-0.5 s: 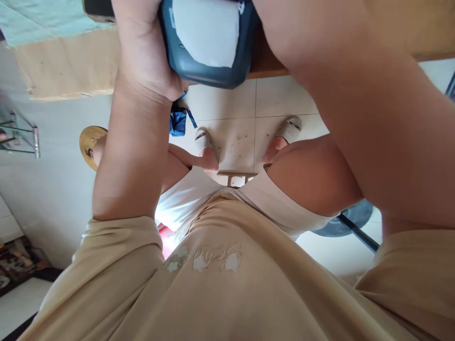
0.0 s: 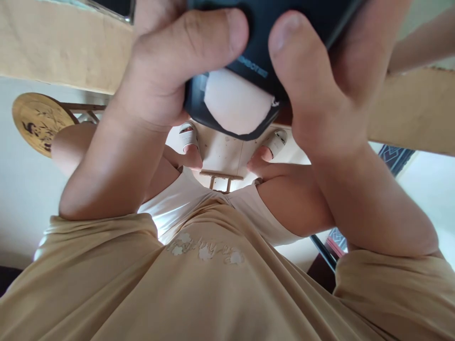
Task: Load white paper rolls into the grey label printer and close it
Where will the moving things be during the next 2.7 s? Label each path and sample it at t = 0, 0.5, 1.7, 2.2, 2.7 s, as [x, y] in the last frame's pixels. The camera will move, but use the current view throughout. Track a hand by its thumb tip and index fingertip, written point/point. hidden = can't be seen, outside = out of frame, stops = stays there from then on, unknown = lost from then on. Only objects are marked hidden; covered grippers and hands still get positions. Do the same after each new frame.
grey label printer: [256, 57] [266, 22] outside outside hidden
thick white paper roll with narrow core: [238, 101] [241, 102] [232, 80] [237, 81] [224, 74]

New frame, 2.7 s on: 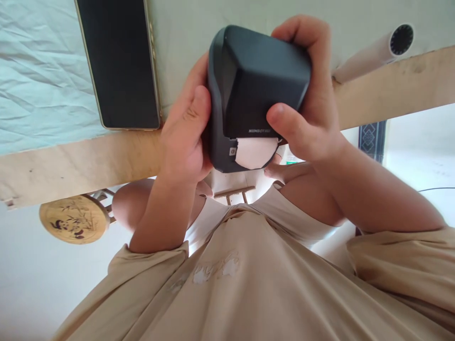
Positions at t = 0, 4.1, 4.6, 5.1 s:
grey label printer: [255, 95] [263, 87] [262, 89] [263, 90]
thin white paper roll with wide black core: [375, 54] [274, 82] [257, 104] [257, 112]
thick white paper roll with narrow core: [256, 152] hidden [334, 66] [334, 66]
left hand: [196, 78]/[241, 66] [232, 87]/[254, 71] [229, 97]/[248, 64] [256, 139]/[245, 67]
right hand: [273, 115]/[271, 45] [305, 94]/[295, 90] [296, 132]/[298, 115] unknown

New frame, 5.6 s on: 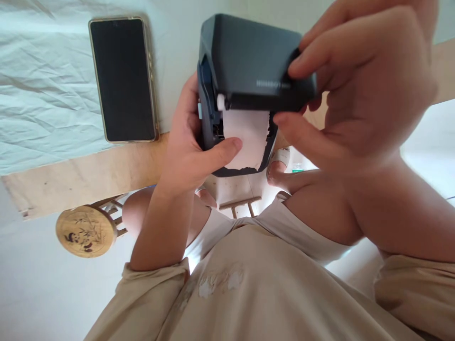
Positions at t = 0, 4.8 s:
grey label printer: [245, 93] [251, 116]
thin white paper roll with wide black core: [245, 133] [250, 159]
left hand: [236, 147]/[215, 67] [111, 90]/[178, 70]
right hand: [331, 75]/[285, 96] [331, 125]/[315, 146]

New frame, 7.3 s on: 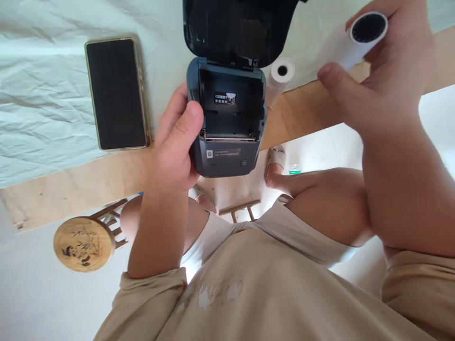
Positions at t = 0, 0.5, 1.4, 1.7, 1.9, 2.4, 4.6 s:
grey label printer: [227, 102] [228, 107] [224, 104] [223, 112] [220, 110] [215, 106] [224, 115]
thin white paper roll with wide black core: [353, 43] [324, 71] stops
thick white paper roll with narrow core: [279, 79] [279, 79] [348, 52] [245, 97] [228, 90] [223, 127] [231, 163]
left hand: [190, 99]/[217, 84] [193, 94]/[214, 85] [186, 99]/[209, 87] [194, 104]/[210, 82] [205, 120]/[205, 85] [190, 121]/[204, 94] [205, 129]/[207, 89]
right hand: [321, 80]/[334, 40] [304, 89]/[310, 25] [320, 82]/[332, 9] [242, 101]/[252, 106] [245, 92]/[241, 96] [246, 147]/[237, 142] [243, 139]/[239, 62]

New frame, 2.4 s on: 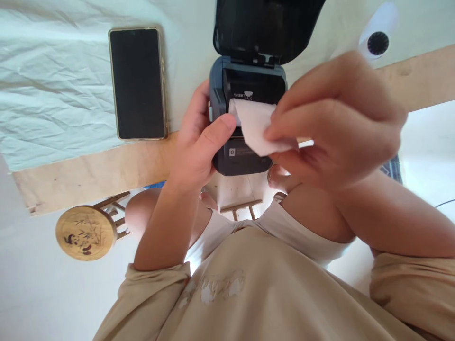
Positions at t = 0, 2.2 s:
grey label printer: [247, 99] [252, 109]
thick white paper roll with narrow core: [252, 121] [253, 159]
left hand: [225, 113]/[235, 87] [236, 122]/[238, 83]
right hand: [273, 142]/[267, 136] [269, 134]/[270, 58]

